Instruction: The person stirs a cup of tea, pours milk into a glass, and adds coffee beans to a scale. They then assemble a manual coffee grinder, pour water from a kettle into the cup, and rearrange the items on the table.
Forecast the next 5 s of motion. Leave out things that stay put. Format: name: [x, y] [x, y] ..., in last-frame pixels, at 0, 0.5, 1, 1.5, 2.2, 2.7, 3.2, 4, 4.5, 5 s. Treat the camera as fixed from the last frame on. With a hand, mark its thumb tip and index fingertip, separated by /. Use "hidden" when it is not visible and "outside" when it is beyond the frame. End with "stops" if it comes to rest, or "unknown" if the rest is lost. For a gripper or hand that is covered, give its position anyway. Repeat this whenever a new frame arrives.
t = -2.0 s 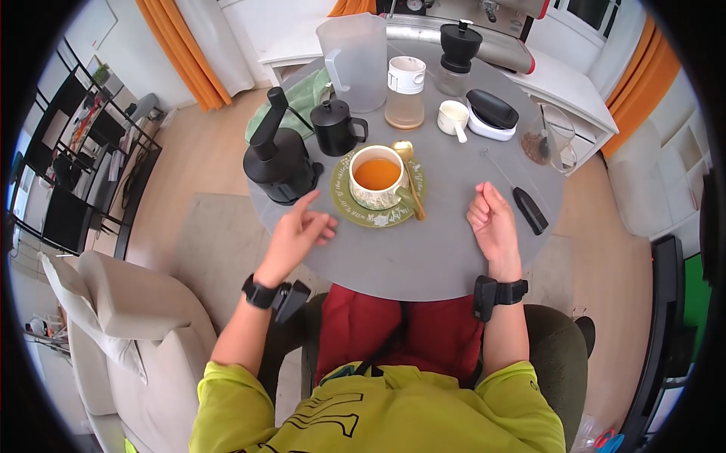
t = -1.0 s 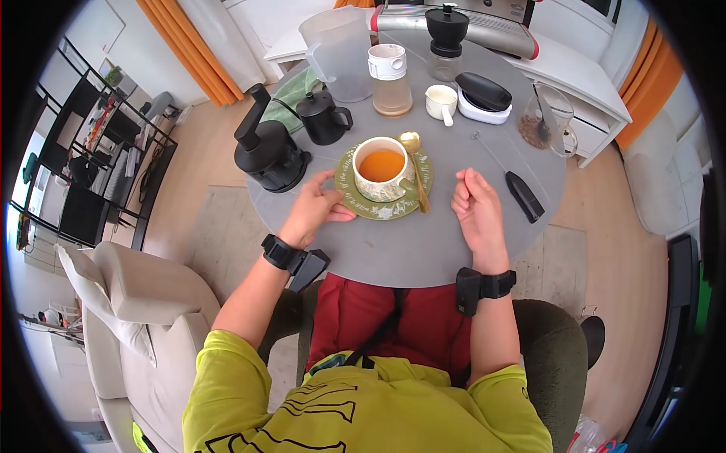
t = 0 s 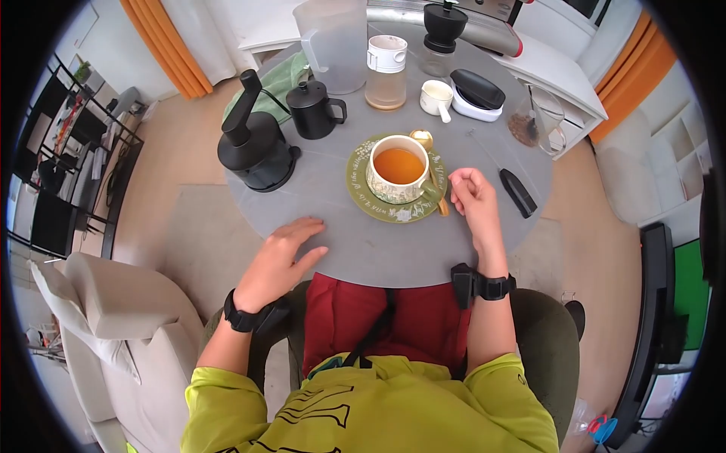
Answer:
long gold spoon: [433, 172] [432, 173] [428, 138] [406, 157] [398, 163] [400, 151] [390, 149] [387, 153] [396, 166] [404, 151]
right hand: [456, 175]/[450, 180] [446, 199]/[444, 182] [488, 152]/[483, 145] [428, 144]/[429, 146] [412, 138]/[411, 137] [415, 142]/[416, 138] [409, 145]/[406, 144] [409, 147]/[406, 143] [414, 154]/[414, 151] [419, 147]/[420, 144]

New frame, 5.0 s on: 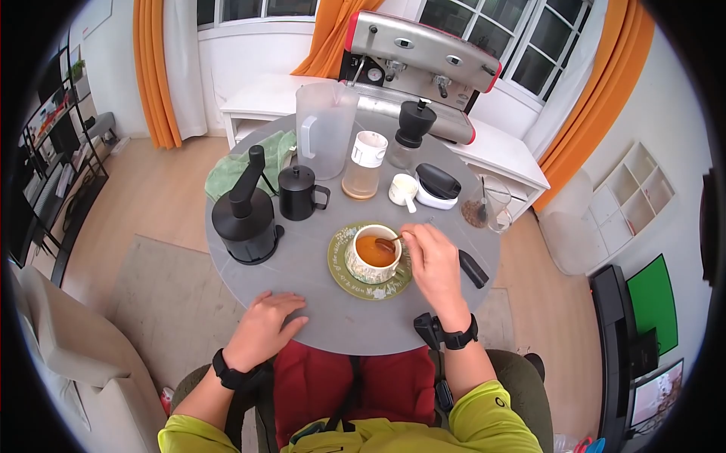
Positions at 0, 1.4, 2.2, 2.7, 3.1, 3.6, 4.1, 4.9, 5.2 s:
long gold spoon: [395, 239] [393, 236] [393, 237] [387, 250] [399, 241] [386, 245] [400, 249] [398, 267] [399, 271]
right hand: [408, 236]/[408, 233] [409, 234]/[410, 232] [412, 237]/[411, 234] [405, 247]/[402, 245] [417, 240]/[416, 238] [406, 244]/[403, 240] [421, 256]/[419, 249] [421, 283]/[418, 273] [425, 288]/[422, 278]

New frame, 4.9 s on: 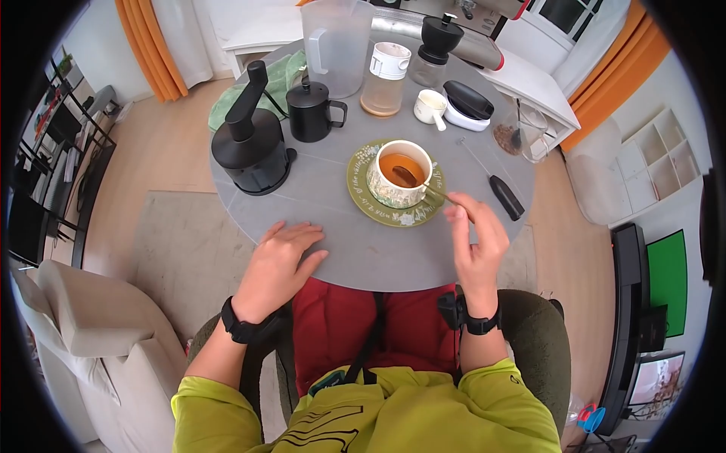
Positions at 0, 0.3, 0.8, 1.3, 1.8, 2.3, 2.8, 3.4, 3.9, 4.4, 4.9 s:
long gold spoon: [430, 188] [431, 193] [435, 189] [438, 187] [434, 188] [458, 169] [448, 159] [433, 165] [413, 134] stops
right hand: [457, 208]/[454, 196] [461, 214]/[458, 202] [469, 214]/[464, 199] [474, 207]/[466, 195] [470, 209]/[463, 198] [500, 195]/[487, 186] [482, 184]/[475, 179] [453, 188]/[451, 186] [448, 198]/[450, 190] [431, 195]/[426, 202] [437, 186]/[432, 207]

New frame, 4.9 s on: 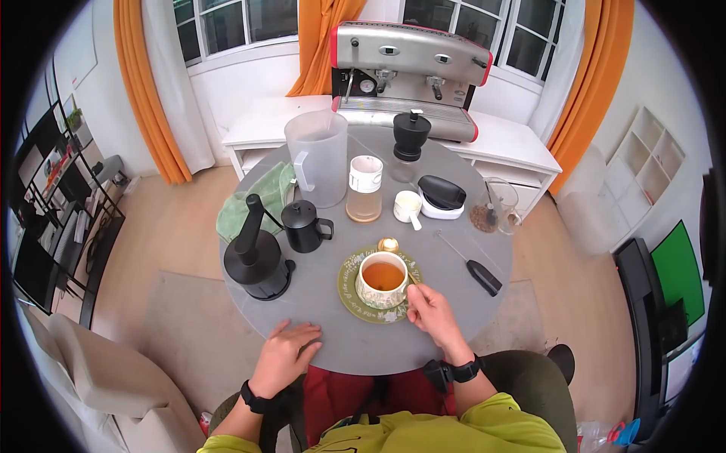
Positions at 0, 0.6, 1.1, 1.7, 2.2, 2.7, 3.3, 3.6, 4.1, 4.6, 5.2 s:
green patterned saucer: [380, 287] [380, 287] [380, 287] [380, 287] [380, 287] [381, 285] [382, 311] stops
floral teacup with green handle: [382, 280] [390, 274] [393, 274] [391, 275] [394, 279] [396, 287] [399, 298] [401, 302] [402, 303] [401, 299] [403, 295]
long gold spoon: [407, 273] [407, 273] [407, 273] [407, 273] [407, 273] [390, 246] [383, 268] stops
right hand: [411, 287]/[409, 304] [429, 280]/[424, 299] [436, 275]/[432, 295] stops

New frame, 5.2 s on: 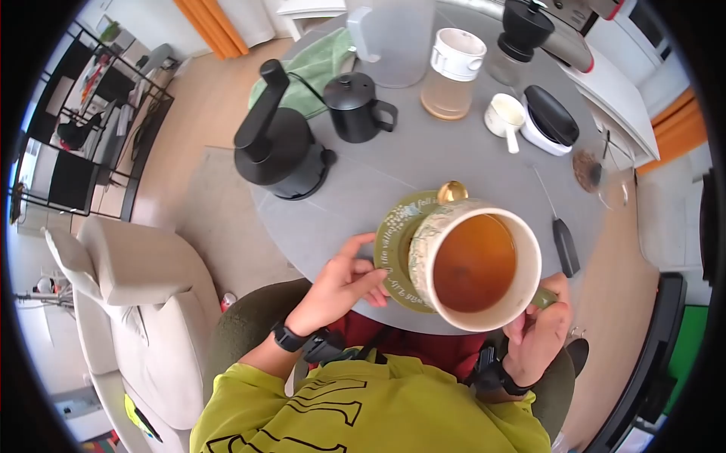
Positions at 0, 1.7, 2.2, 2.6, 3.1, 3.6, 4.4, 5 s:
floral teacup with green handle: [473, 265] [440, 255] stops
long gold spoon: [454, 193] [454, 193] [454, 193] [454, 193] [497, 223] [479, 293] [501, 241] [494, 226]
right hand: [564, 304]/[524, 303] [490, 282]/[474, 299] [482, 283]/[472, 281] [511, 273]/[518, 263] [519, 264]/[519, 254] [530, 311]/[520, 313] [547, 296]/[543, 292] [534, 270]/[535, 260]

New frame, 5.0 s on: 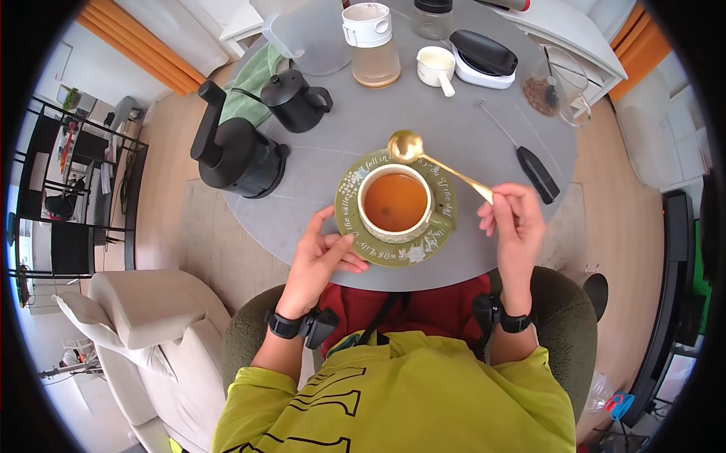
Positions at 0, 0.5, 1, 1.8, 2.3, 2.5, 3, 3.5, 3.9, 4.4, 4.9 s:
green patterned saucer: [396, 210] [397, 209] [395, 191] [396, 168] stops
floral teacup with green handle: [395, 204] [395, 204] [393, 182] [396, 160] stops
long gold spoon: [442, 166] [429, 176] [427, 160] [433, 147] stops
small white milk cup with handle: [436, 67] [436, 67] [436, 67] [436, 67] [436, 67] [436, 67] [436, 67] [436, 66] [436, 32] outside outside
left hand: [350, 237]/[341, 210] [350, 237]/[342, 210] [349, 218]/[342, 194] [330, 230]/[334, 218] [328, 280]/[329, 257] [328, 290]/[329, 267] [326, 292]/[325, 267] [325, 295]/[322, 269] [324, 296]/[322, 272] [321, 298]/[319, 274] [313, 277]/[312, 255]
right hand: [496, 197]/[494, 187] [467, 204]/[460, 196] [488, 202]/[493, 179] [503, 199]/[495, 200] [499, 197]/[490, 200] [497, 196]/[489, 200] [483, 117]/[473, 123] [449, 74]/[433, 91] [452, 43]/[440, 58] outside/[419, 7] [379, 1]/[400, 1]

